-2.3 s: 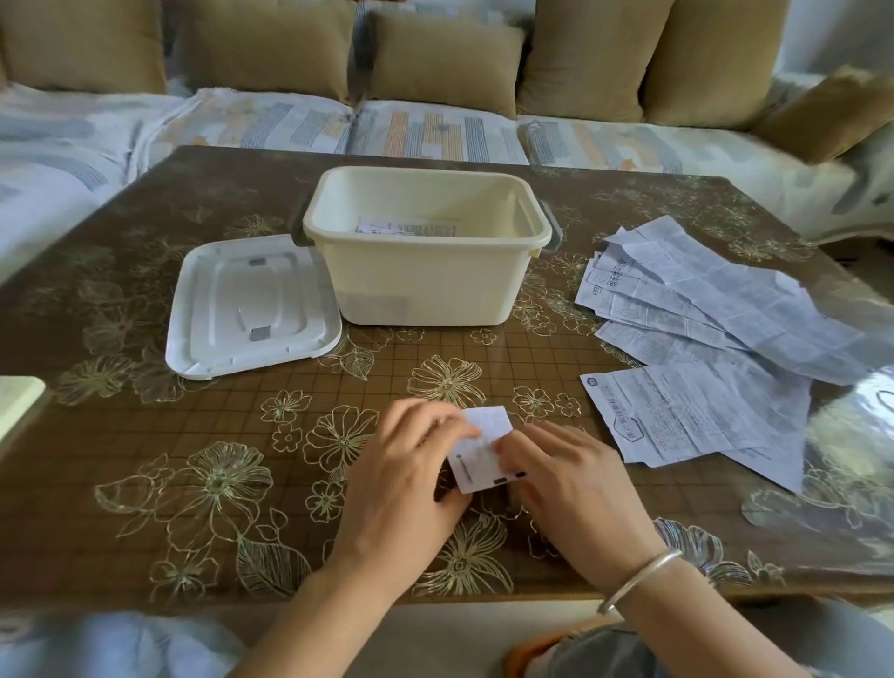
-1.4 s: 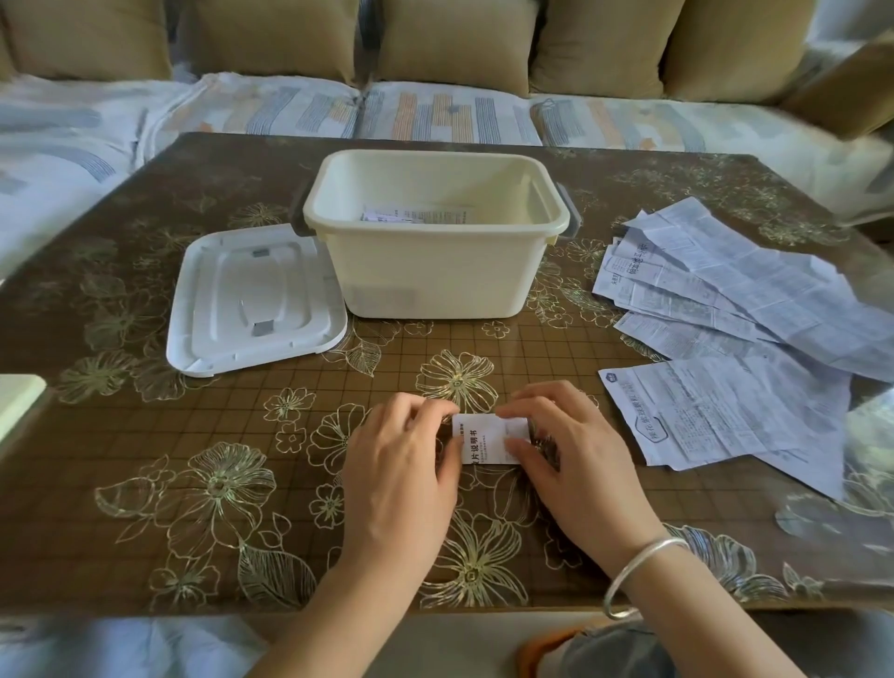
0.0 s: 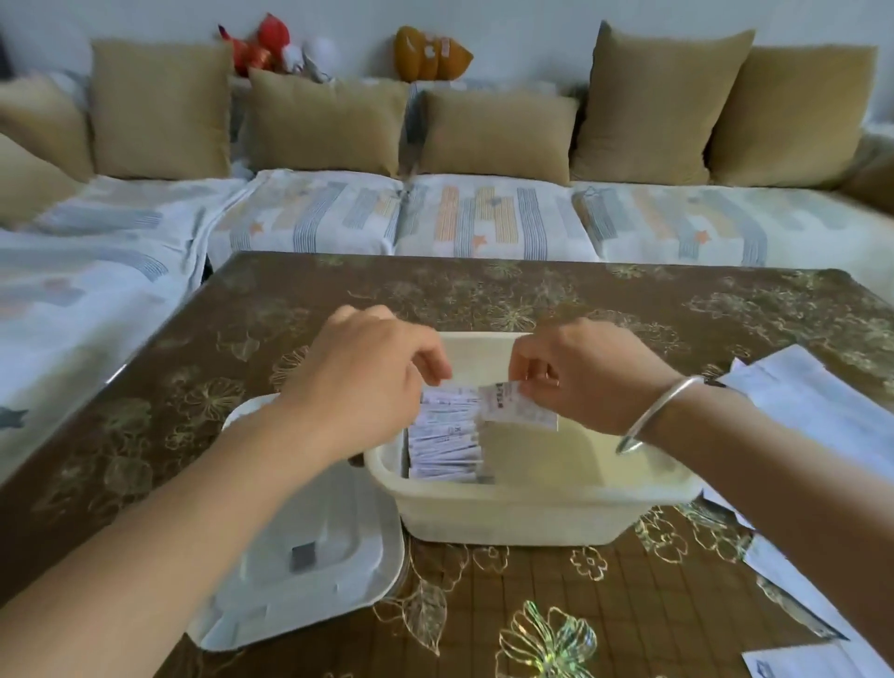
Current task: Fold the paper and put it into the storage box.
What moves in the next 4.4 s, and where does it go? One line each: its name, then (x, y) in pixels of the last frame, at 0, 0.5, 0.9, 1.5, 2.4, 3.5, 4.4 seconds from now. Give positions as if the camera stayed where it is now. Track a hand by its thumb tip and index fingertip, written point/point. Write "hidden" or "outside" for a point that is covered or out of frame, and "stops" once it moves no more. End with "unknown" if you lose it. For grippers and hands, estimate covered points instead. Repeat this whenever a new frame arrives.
small folded leaflet with bold black print: (518, 405) (485, 400) (455, 406) hidden hidden hidden hidden
white leaflet with hexagon logo: (810, 664) (810, 664) (810, 664) (810, 664) outside (503, 636) outside
left hand: (412, 350)/(459, 367) (441, 391)/(463, 405) (423, 374)/(444, 388) (403, 372)/(456, 383) outside outside outside
right hand: (517, 374)/(509, 377) (484, 371)/(473, 371) (461, 398)/(458, 397) (453, 389)/(442, 396) outside/(792, 591) outside outside

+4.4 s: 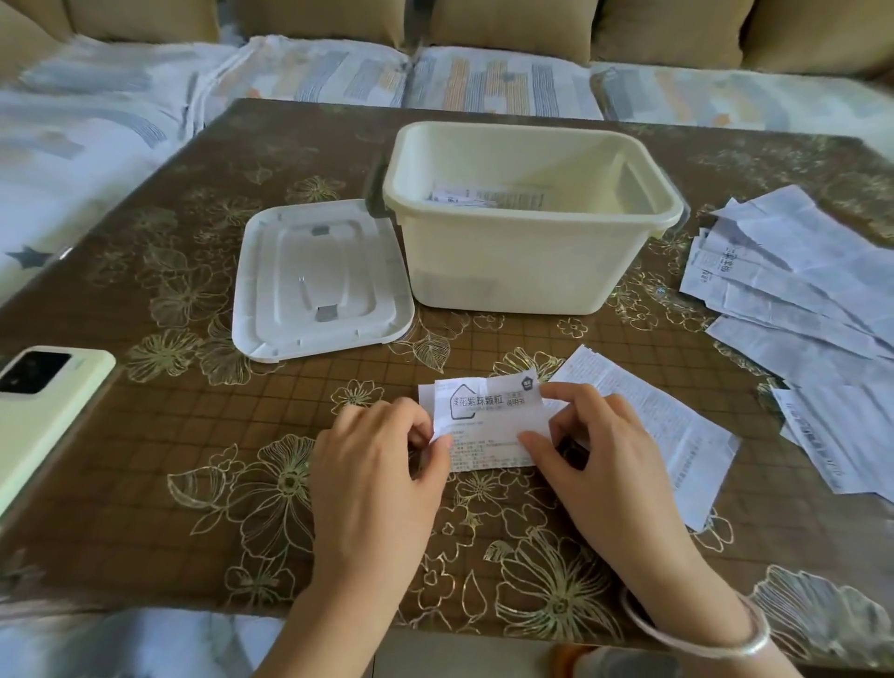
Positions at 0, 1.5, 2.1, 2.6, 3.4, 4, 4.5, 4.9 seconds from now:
white leaflet with hexagon logo: (489, 421) (491, 443) (488, 438) (491, 440) (476, 99) (488, 187) (495, 200) (501, 205)
left hand: (449, 441)/(431, 441) (482, 461)/(478, 448) (465, 444)/(450, 416) (463, 454)/(457, 428) (482, 84)/(480, 79) (438, 135)/(480, 161) (434, 193)/(460, 225) (423, 190)/(442, 214)
right hand: (521, 433)/(531, 389) (507, 471)/(509, 460) (505, 442)/(503, 389) (499, 435)/(502, 406) (512, 162)/(502, 93) (502, 167)/(481, 163) (507, 173)/(491, 169) (516, 179)/(501, 172)

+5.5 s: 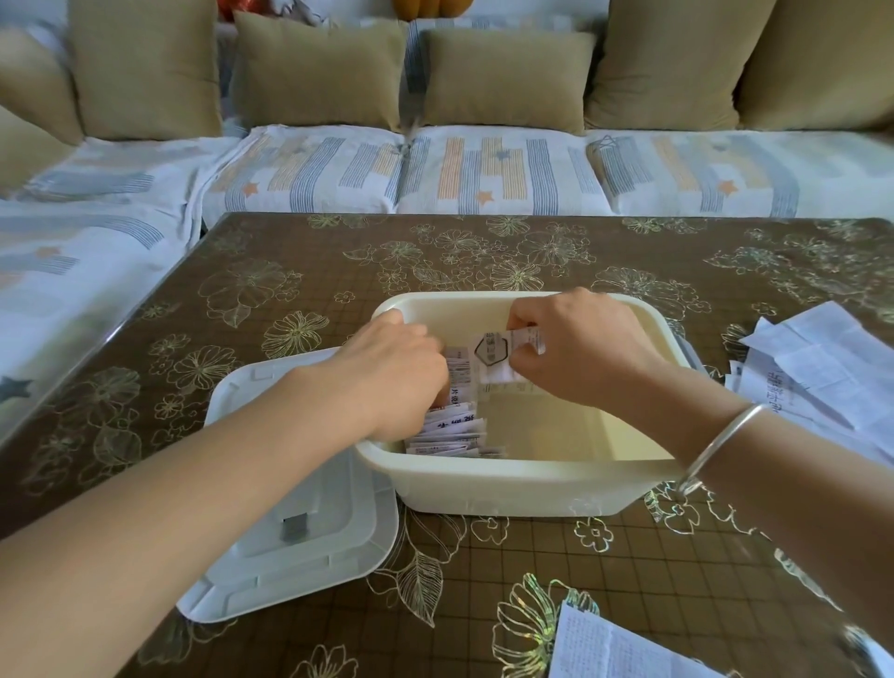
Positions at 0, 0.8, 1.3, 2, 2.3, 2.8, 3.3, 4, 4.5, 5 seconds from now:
white leaflet with hexagon logo: (504, 354) (485, 382) (459, 392) hidden hidden hidden hidden hidden hidden hidden
white leaflet with dense fine print: (617, 651) (617, 651) (617, 651) (617, 651) (617, 651) (622, 606) (562, 584) (561, 523) (534, 589) (527, 598)
left hand: (418, 386)/(437, 398) (422, 381)/(462, 398) (425, 376)/(443, 385) (417, 331)/(483, 363) (498, 494)/(574, 534) outside outside outside outside outside
right hand: (517, 335)/(508, 323) (498, 360)/(482, 347) (456, 385)/(457, 376) (544, 353)/(522, 356) (726, 571)/(731, 586) outside/(652, 600) outside outside outside outside/(640, 675)

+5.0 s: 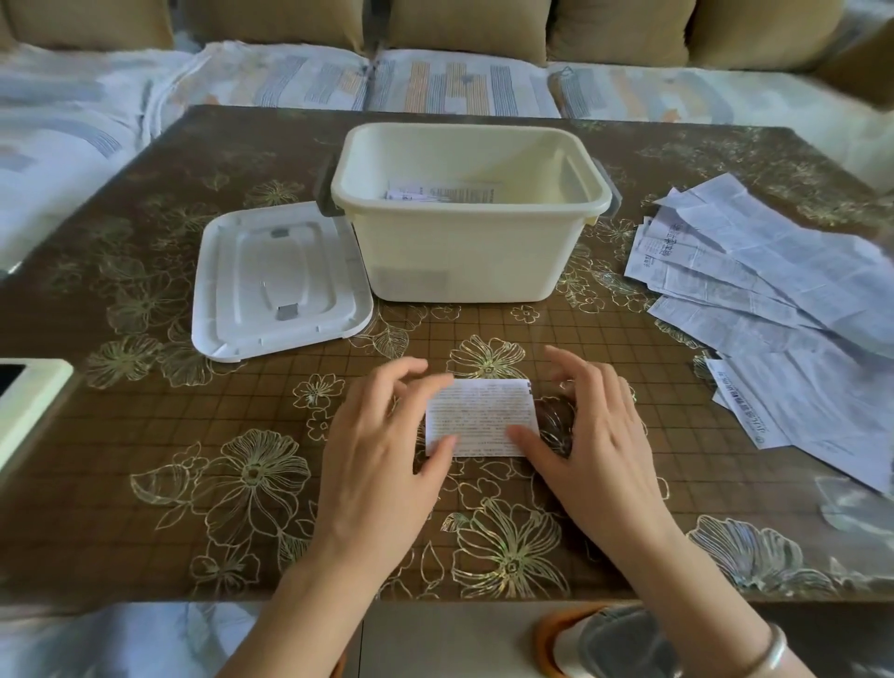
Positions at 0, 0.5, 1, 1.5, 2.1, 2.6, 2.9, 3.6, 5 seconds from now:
white leaflet with dense fine print: (481, 417) (478, 406) (488, 438) (493, 443) (481, 439) (467, 440) (467, 443) (487, 203) (435, 257)
left hand: (453, 440)/(440, 378) (467, 430)/(463, 416) (462, 436)/(454, 419) (465, 441)/(467, 429) (486, 456)/(479, 425) (454, 469)/(459, 420) (446, 462)/(443, 444) (364, 96)/(379, 108) (374, 139)/(396, 139)
right hand: (512, 428)/(546, 360) (499, 430)/(506, 428) (502, 427)/(506, 410) (496, 460)/(510, 406) (496, 433)/(491, 444) (481, 476)/(468, 454) (457, 473)/(462, 445) (477, 142)/(489, 138) (422, 202)/(423, 201)

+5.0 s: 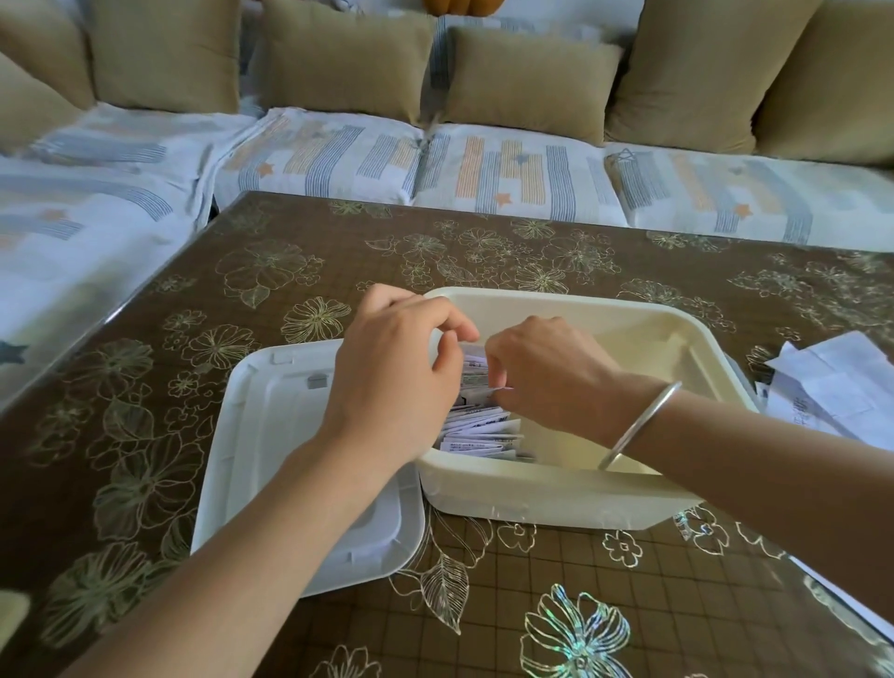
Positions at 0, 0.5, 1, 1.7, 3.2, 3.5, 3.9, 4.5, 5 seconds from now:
left hand: (448, 324)/(476, 325) (436, 315)/(464, 320) (751, 465)/(796, 490) outside outside outside outside outside outside
right hand: (493, 378)/(494, 372) (484, 374)/(463, 384) outside/(886, 591) outside outside outside outside outside outside

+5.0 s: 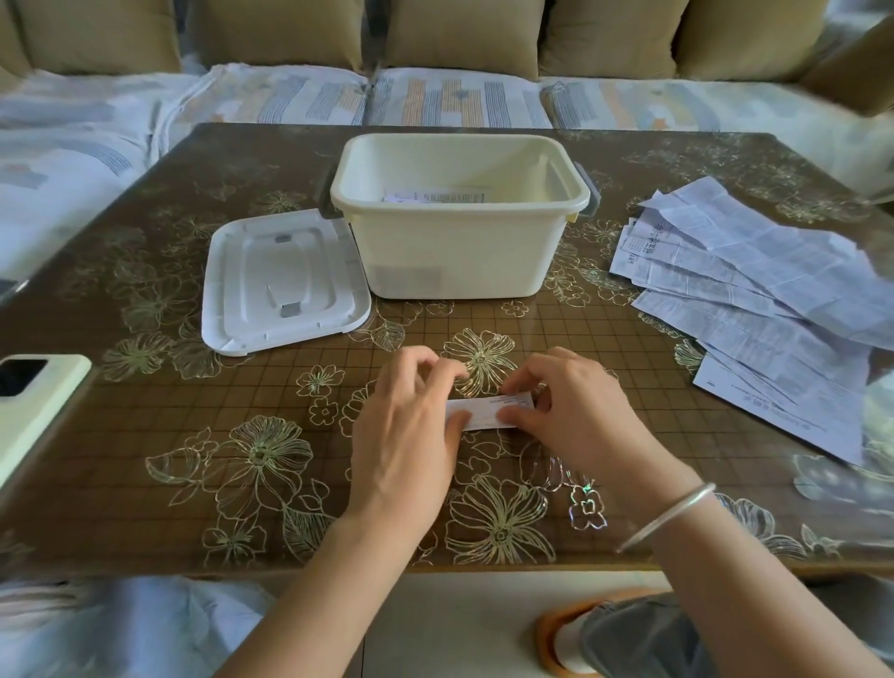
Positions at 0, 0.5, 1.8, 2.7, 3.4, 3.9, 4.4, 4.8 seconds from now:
white leaflet with bold Chinese heading: (487, 412) (482, 413) (465, 411) (399, 208) (407, 207) (416, 215) (414, 227) (402, 226)
left hand: (461, 417)/(456, 381) (482, 419)/(475, 397) (443, 409)/(442, 418) (348, 160)/(373, 165) (350, 165)/(373, 172) stops
right hand: (496, 408)/(505, 384) (494, 410)/(511, 403) (461, 429)/(460, 412) (413, 200)/(414, 199) (416, 188)/(412, 189) (419, 204)/(416, 206) (411, 217)/(417, 218) (402, 215)/(397, 219)

